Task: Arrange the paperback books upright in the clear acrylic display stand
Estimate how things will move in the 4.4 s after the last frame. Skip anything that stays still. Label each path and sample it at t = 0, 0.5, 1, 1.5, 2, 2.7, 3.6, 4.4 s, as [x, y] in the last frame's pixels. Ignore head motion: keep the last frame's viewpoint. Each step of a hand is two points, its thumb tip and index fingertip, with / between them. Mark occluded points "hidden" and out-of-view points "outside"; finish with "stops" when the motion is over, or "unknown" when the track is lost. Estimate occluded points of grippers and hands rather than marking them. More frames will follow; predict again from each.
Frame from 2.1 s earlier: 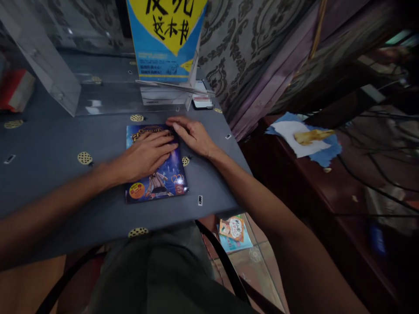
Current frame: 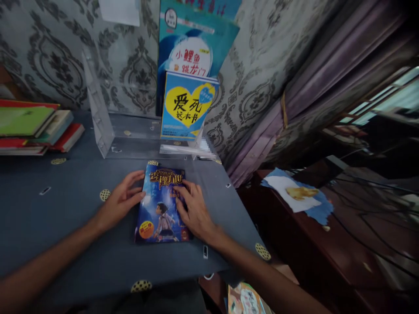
dark blue illustrated paperback: [164, 204] [169, 198] [170, 192] [171, 191] [172, 194] [183, 186] [181, 167] [183, 150]
left hand: [147, 190]/[145, 173] [160, 186]/[158, 174] [159, 180]/[158, 171] [160, 183]/[158, 170] [161, 183]/[160, 169] [175, 177]/[170, 167] [173, 160]/[168, 152] [175, 142]/[168, 135]
right hand: [178, 198]/[171, 189] [181, 186]/[186, 171] [180, 183]/[182, 169] [180, 184]/[186, 168] [186, 182]/[185, 180] [198, 173]/[198, 174] [195, 158]/[195, 159] [199, 141]/[198, 142]

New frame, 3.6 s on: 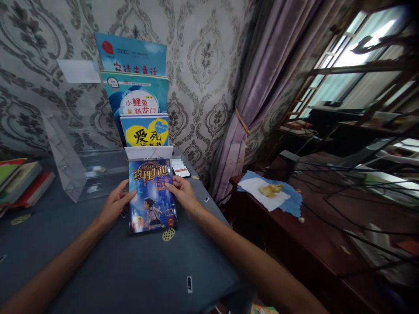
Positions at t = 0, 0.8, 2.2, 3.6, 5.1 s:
dark blue illustrated paperback: [152, 194] [151, 177] [153, 168] [151, 151] [146, 151]
left hand: [140, 191]/[139, 182] [138, 173]/[137, 166] [134, 162]/[136, 158] [125, 153]/[128, 155] [126, 157]/[129, 157]
right hand: [162, 183]/[165, 183] [161, 167]/[164, 167] [166, 162]/[170, 161] [164, 153]/[166, 151] [157, 152]/[159, 150]

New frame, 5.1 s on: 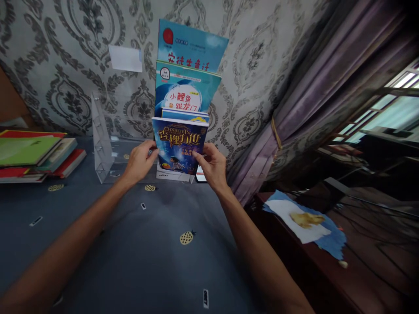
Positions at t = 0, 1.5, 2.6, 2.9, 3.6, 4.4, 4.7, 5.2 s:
dark blue illustrated paperback: [179, 148] [180, 151] [177, 159] stops
left hand: [156, 150]/[159, 151] [158, 153]/[159, 153] [158, 160]/[157, 157] [159, 161]/[157, 158] stops
right hand: [192, 152]/[194, 150] [193, 154]/[191, 151] [190, 159]/[194, 153] [190, 160]/[193, 154] [193, 158]/[193, 155] stops

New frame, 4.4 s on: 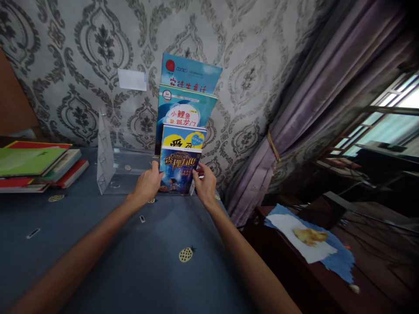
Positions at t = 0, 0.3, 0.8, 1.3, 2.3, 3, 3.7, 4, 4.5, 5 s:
left hand: [161, 173]/[159, 171] [161, 174]/[159, 172] [161, 174]/[160, 172] [161, 173]/[160, 171] [160, 173]/[158, 171] [154, 174]/[158, 174] [153, 176]/[157, 176] stops
right hand: [194, 171]/[194, 163] [194, 171]/[193, 164] [195, 172]/[193, 164] [195, 172]/[193, 164] [195, 172]/[195, 165] [194, 173]/[196, 165] [193, 174]/[196, 167] [192, 176]/[197, 167] [192, 183]/[196, 174] [191, 187]/[187, 180]

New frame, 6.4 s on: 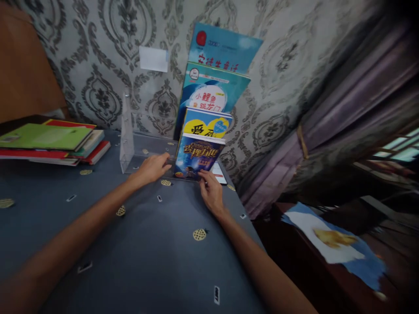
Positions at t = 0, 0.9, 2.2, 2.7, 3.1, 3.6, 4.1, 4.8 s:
lime green paperback: [46, 137] [37, 136] [56, 169] [81, 208] [90, 206] [133, 212] [171, 220] [190, 225]
left hand: [168, 165]/[169, 161] [82, 142]/[67, 139] [67, 195]/[79, 183] [101, 231]/[105, 222] [68, 198]/[66, 190] [115, 203]/[112, 196] [153, 209]/[148, 204] [157, 206]/[162, 200]
right hand: [202, 180]/[195, 174] [195, 184]/[189, 181] [195, 184]/[189, 183] [194, 185]/[188, 183] [194, 186]/[187, 184] [192, 187]/[185, 184] [193, 185]/[189, 183] [163, 216]/[156, 209]

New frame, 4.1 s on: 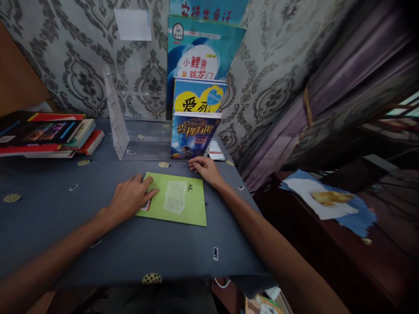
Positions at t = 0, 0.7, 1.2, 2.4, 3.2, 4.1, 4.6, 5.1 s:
lime green paperback: [172, 198] [191, 200] stops
left hand: [154, 190]/[149, 186] [157, 187]/[163, 181] [160, 186]/[162, 180] [159, 185]/[163, 179] [158, 186]/[162, 179] [180, 214]/[180, 206] [189, 229]/[190, 205] [181, 220]/[195, 209]
right hand: [191, 164]/[187, 163] [164, 195]/[156, 190] [192, 191]/[188, 185] [164, 236]/[150, 222] [210, 214]/[208, 194] [222, 239]/[212, 218] [189, 199]/[182, 188] [195, 189]/[187, 182]

